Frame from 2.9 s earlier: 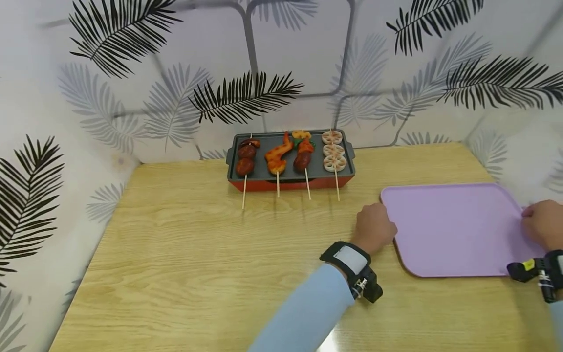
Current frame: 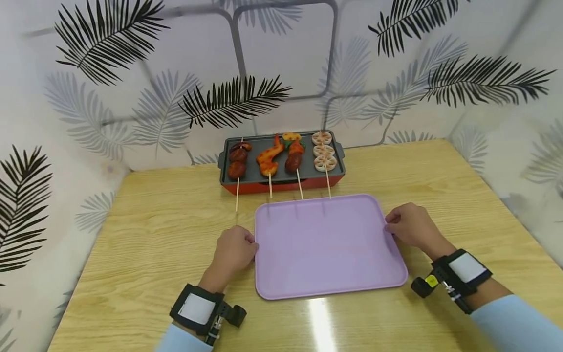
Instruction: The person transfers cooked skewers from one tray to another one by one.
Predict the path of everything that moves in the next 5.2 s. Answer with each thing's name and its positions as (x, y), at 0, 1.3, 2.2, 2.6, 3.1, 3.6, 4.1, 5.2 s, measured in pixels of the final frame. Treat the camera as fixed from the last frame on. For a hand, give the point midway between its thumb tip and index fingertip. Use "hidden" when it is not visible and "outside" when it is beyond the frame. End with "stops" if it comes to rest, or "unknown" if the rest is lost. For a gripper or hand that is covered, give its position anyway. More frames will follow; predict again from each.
lilac plastic tray: (325, 245) (295, 245) stops
lotus root slice skewer: (324, 153) (324, 153) (324, 151) (326, 161) (336, 209) (336, 219) (334, 221) (333, 223)
left hand: (259, 241) (228, 245) stops
right hand: (379, 221) (340, 191) (329, 183) (334, 201) (345, 249) (343, 255) (343, 250) (340, 197)

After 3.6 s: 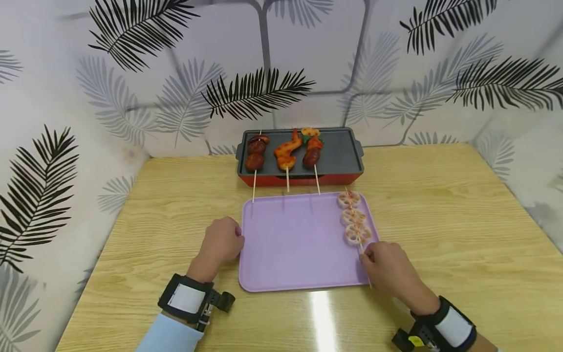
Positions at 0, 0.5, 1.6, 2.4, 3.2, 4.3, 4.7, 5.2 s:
meatball and vegetable skewer: (313, 148) (313, 148) (313, 148) (313, 148) (317, 149) (326, 213) (325, 217) (326, 221)
right hand: (358, 254) (358, 250) (359, 195) (313, 182) (316, 189) (329, 255) (329, 257) (329, 261)

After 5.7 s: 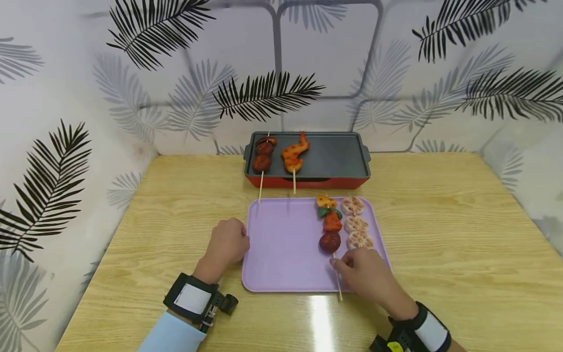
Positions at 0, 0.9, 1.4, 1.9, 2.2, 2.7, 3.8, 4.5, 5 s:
orange chicken wing skewer: (293, 154) (293, 154) (293, 154) (295, 153) (295, 152) (295, 155) (297, 228) stops
left hand: (248, 235) (249, 235) (287, 185) (303, 181) (303, 179) (302, 193) (304, 265) (306, 266) (268, 224)
right hand: (337, 258) (372, 230) stops

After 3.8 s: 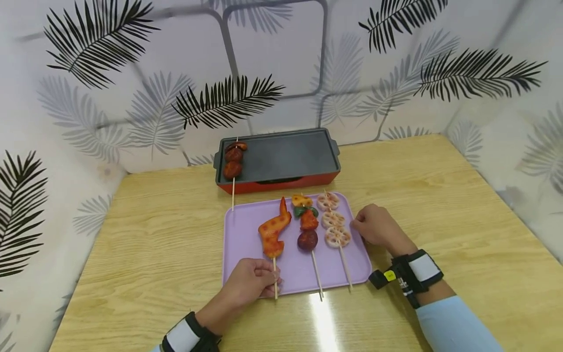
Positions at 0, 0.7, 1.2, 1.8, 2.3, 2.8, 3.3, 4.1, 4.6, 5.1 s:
brown mushroom skewer: (234, 158) (234, 158) (234, 158) (234, 158) (234, 158) (229, 158) (227, 192) (243, 232) stops
left hand: (282, 265) (284, 267) (243, 229) (241, 190) (242, 188) (242, 191) (239, 233) (251, 269) (252, 269) (229, 248)

